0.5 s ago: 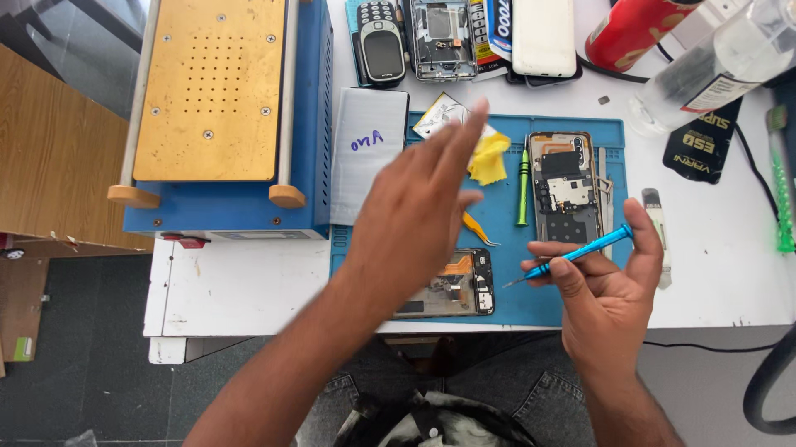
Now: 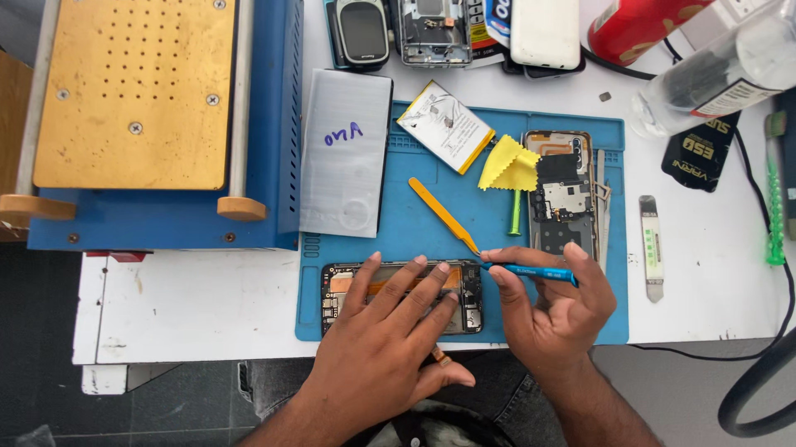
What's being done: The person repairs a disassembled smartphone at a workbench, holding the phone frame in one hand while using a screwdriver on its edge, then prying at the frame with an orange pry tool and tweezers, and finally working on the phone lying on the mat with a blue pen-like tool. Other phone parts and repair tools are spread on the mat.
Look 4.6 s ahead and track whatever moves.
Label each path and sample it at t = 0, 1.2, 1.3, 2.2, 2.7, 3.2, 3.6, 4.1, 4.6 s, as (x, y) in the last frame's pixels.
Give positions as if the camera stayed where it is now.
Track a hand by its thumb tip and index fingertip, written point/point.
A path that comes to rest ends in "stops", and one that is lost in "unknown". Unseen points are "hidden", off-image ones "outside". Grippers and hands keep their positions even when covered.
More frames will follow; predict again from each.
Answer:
blue precision screwdriver: (532, 271) (496, 265) (490, 262) (495, 240) (498, 241) (500, 237) (499, 235) stops
left hand: (469, 378)/(446, 302) (442, 346)/(433, 295) (441, 347)/(432, 294) (425, 301)/(428, 277) (429, 300)/(430, 271) (436, 301)/(436, 274) (437, 299)/(437, 270) (432, 297)/(434, 269) (430, 295)/(433, 267)
right hand: (500, 274)/(566, 246) (473, 267)/(522, 244) (467, 267)/(519, 236) (462, 251)/(516, 219) (472, 246)/(515, 216) (477, 239)/(508, 213) (478, 237)/(509, 212) (469, 241)/(520, 205) (482, 234)/(518, 206)

